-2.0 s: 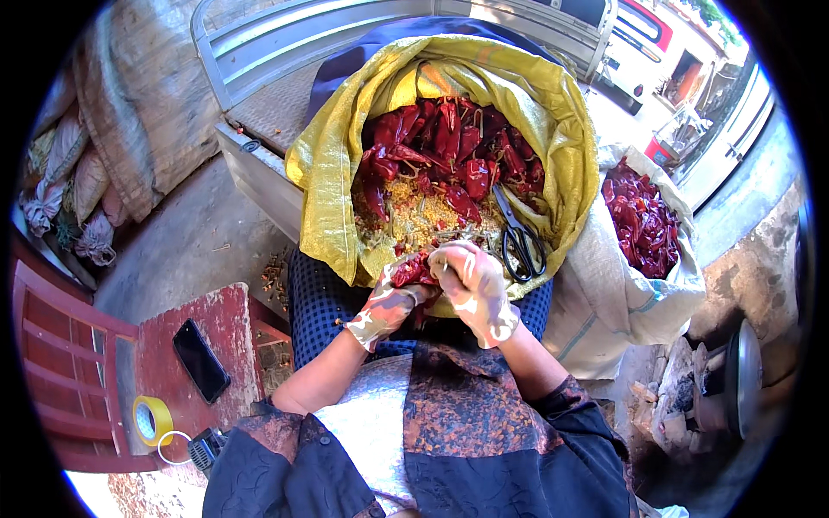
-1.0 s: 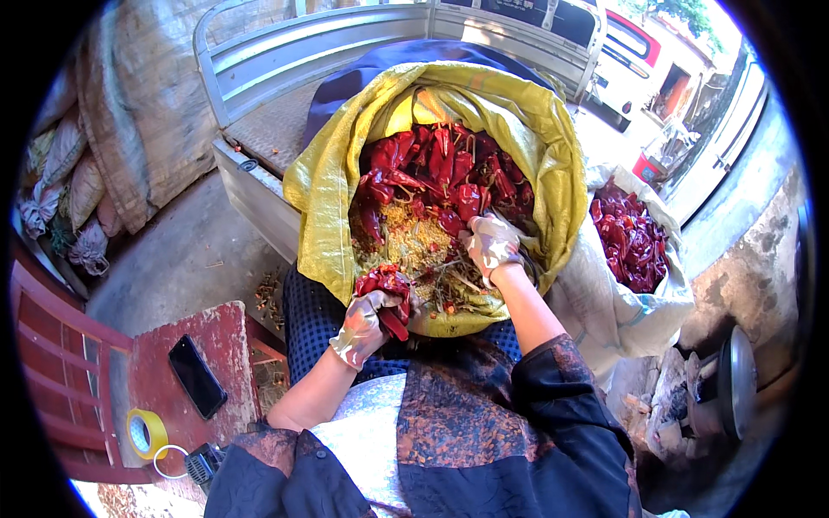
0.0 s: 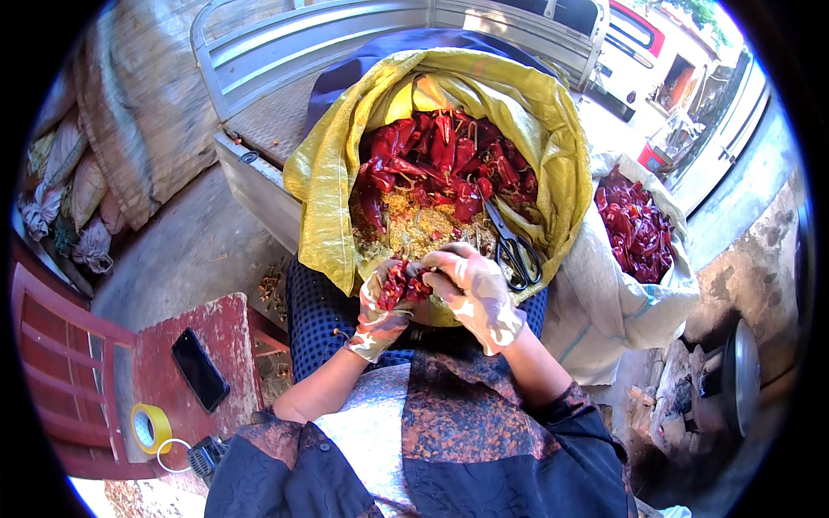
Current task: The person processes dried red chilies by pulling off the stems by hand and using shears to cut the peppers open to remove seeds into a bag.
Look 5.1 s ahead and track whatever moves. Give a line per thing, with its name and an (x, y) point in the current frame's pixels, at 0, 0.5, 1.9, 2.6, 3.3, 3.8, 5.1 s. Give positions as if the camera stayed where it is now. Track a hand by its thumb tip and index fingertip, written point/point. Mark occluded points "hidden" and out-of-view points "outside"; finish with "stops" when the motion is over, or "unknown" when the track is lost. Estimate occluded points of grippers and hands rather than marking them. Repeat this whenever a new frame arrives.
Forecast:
black-handled shears: (510, 245) (510, 245) (505, 241) (495, 326) (506, 303) (513, 299) (481, 299)
bunch of dried red chilies: (403, 285) (415, 293) (410, 291) (411, 296) (405, 301) (407, 303) (392, 295)
left hand: (419, 291)/(408, 267) (434, 317)/(437, 285) (400, 288)/(407, 264) (413, 301)/(410, 266) (386, 284)/(404, 266) (394, 295)/(415, 274) (391, 301)/(406, 288)
right hand: (432, 279)/(430, 261) (435, 282)/(426, 280) (520, 264)/(524, 247) (503, 359)/(505, 346) (534, 331)/(544, 294) (539, 316)/(544, 282) (489, 333)/(501, 302)

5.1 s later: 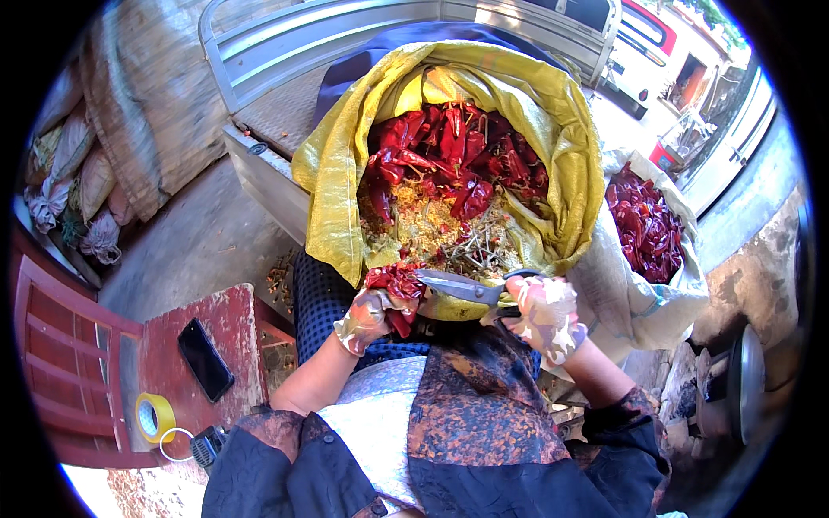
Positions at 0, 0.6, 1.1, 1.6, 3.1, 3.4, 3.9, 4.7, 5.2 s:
black-handled shears: (486, 293) (474, 297) (469, 310) (474, 294) (481, 311) (496, 306) (505, 304) (493, 295) (506, 292)
bunch of dried red chilies: (396, 287) (389, 281) (389, 280) (393, 292) (410, 303) stops
left hand: (395, 294)/(410, 281) (380, 288)/(404, 269) (385, 285)/(395, 270) (390, 297)/(407, 285) (409, 309)/(426, 285) (405, 295)/(424, 277) (393, 289)/(418, 278) (399, 301)/(424, 284) (396, 308)/(425, 291)
right hand: (494, 328)/(507, 296) (473, 328)/(497, 301) (461, 333)/(471, 312) (477, 332)/(501, 290) (482, 334)/(499, 316) (493, 338)/(517, 306) (525, 332)/(539, 302) (505, 329)/(524, 295) (526, 312)/(539, 281)

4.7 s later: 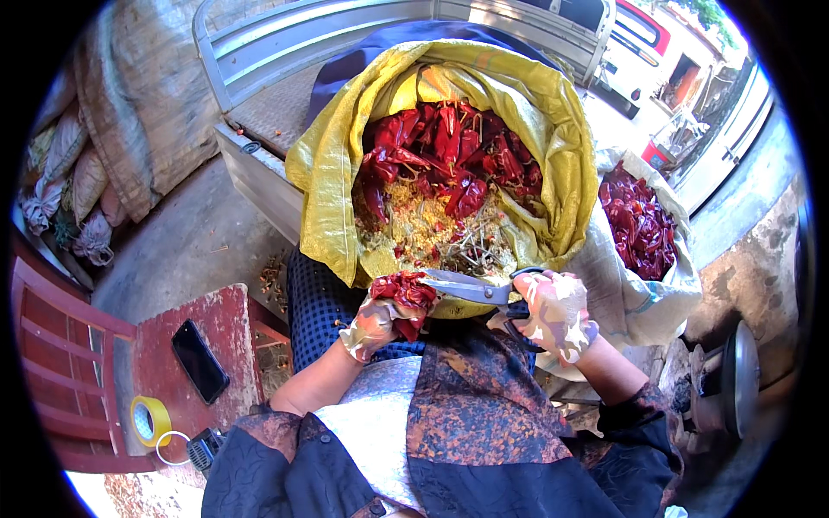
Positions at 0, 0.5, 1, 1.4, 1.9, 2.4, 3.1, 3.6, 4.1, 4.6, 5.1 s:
black-handled shears: (490, 293) (503, 290) (487, 300) (479, 300) (483, 305) (481, 303) (510, 255) (503, 258) (464, 307) (449, 316) (459, 238)
bunch of dried red chilies: (404, 294) (405, 296) (404, 295) (401, 292) (402, 290) (405, 294) (389, 290) (374, 288) (354, 282) (346, 279) (385, 281)
left hand: (396, 299)/(421, 282) (393, 306)/(422, 289) (408, 307)/(424, 288) (411, 307)/(424, 285) (407, 299)/(423, 288) (404, 294)/(425, 281) (396, 313)/(406, 291) (383, 309)/(388, 287) (360, 302)/(370, 280) (332, 293)/(370, 280) (387, 284)/(399, 271)
right hand: (502, 327)/(521, 293) (523, 309)/(536, 279) (497, 333)/(516, 300) (484, 338)/(508, 303) (491, 337)/(500, 312) (484, 340)/(508, 307) (520, 283)/(538, 268) (518, 276)/(527, 260) (491, 323)/(502, 304) (478, 327)/(488, 309) (471, 264)/(477, 241)

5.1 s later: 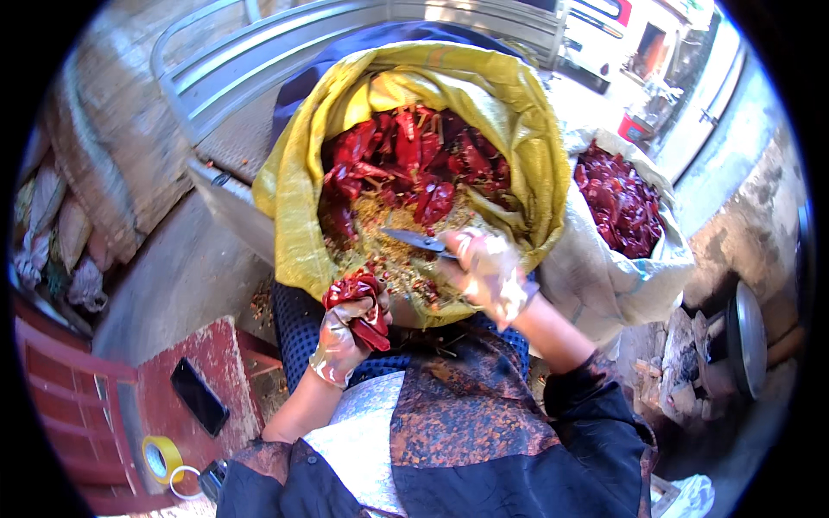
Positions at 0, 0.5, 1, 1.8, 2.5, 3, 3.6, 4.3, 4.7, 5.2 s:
black-handled shears: (427, 243) (446, 247) stops
bunch of dried red chilies: (358, 299) (373, 268) (634, 205) hidden hidden hidden hidden hidden hidden hidden
small bunch of dried red chilies: hidden hidden hidden hidden (450, 180) (429, 223) (397, 290) (402, 293) (404, 320) (404, 289)
left hand: (360, 302)/(371, 287) (385, 276)/(405, 258) (424, 251)/(444, 222) (371, 274)/(391, 258) (376, 263)/(393, 246) (386, 284)/(398, 267) (404, 313)/(413, 286) (401, 314)/(412, 315) (408, 319)/(423, 320) (403, 301)/(412, 301)
right hand: (440, 270)/(444, 245) (395, 301)/(396, 237) (624, 176)/(651, 169) (437, 199)/(427, 185) (442, 193)/(443, 170) (399, 275)/(380, 252) (405, 290)/(397, 279) (407, 279)/(401, 277) (412, 302)/(403, 293) (406, 277)/(402, 277)

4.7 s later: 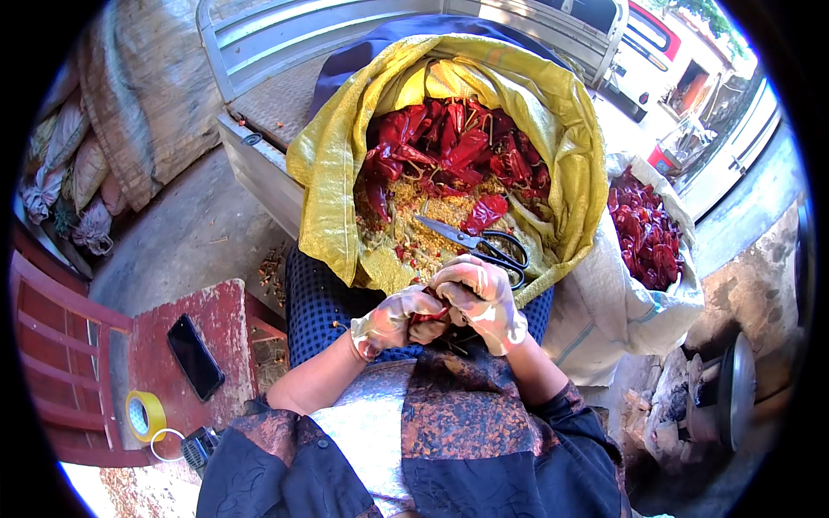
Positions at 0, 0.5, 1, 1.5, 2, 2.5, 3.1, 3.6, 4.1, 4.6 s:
small bunch of dried red chilies: (431, 311) (433, 280) (432, 295) (423, 280) (405, 270) (406, 258) (418, 272) (417, 282) (417, 278) (390, 265)
broad dried red chili: (484, 214) (484, 214) (484, 214) (484, 214) (480, 214) (446, 269) hidden hidden hidden hidden
left hand: (434, 310)/(448, 314) (429, 292)/(437, 293) (427, 302)/(435, 310) (424, 288)/(430, 294) (409, 286)/(419, 270) (429, 274)/(431, 258) (429, 288)/(441, 262) (437, 301)/(442, 277) (432, 287)/(435, 273) (410, 283)/(411, 274)
right hand: (443, 294)/(437, 283) (440, 268)/(435, 267) (441, 290)/(447, 287) (449, 261)/(444, 273) (509, 209)/(503, 192) (473, 257)/(465, 238) (457, 266)/(460, 231) (440, 273)/(448, 288) (465, 235)/(459, 241) (425, 184)/(442, 175)

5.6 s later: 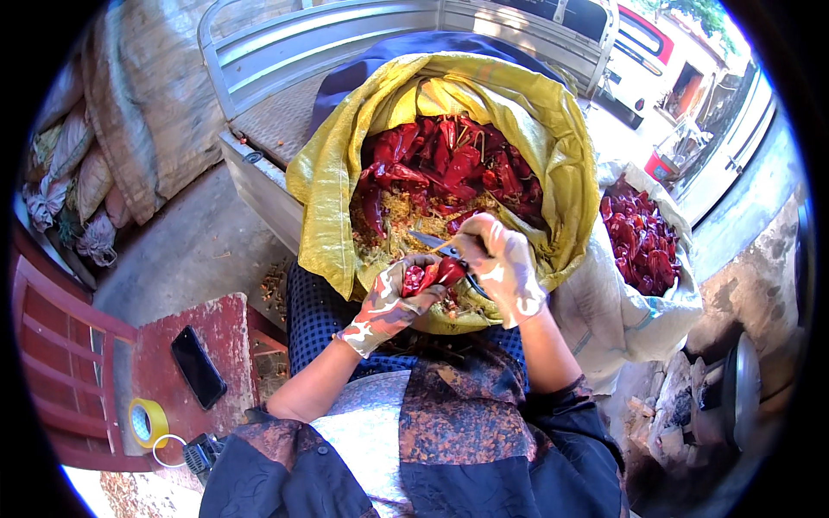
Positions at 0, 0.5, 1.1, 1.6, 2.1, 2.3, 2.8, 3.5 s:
small bunch of dried red chilies: (420, 278) (423, 293) (423, 298) (421, 292) (402, 288) (391, 278) (367, 271) (385, 270)
slender dried red chili: (461, 220) (461, 220) (461, 220) (461, 220) (461, 220) (461, 220) (460, 231) (458, 248)
left hand: (439, 293)/(433, 268) (439, 309)/(446, 290) (434, 313)/(437, 297) (437, 304)/(442, 291) (404, 281)/(410, 285) (403, 282)/(410, 279) (373, 283)/(377, 285) (396, 278)/(410, 268)
right hand: (457, 243)/(460, 235) (441, 289)/(439, 279) (444, 276)/(441, 276) (452, 271)/(450, 271) (470, 260)/(460, 257) (475, 222)/(461, 220) (463, 235)/(452, 235) (466, 231)/(462, 223)

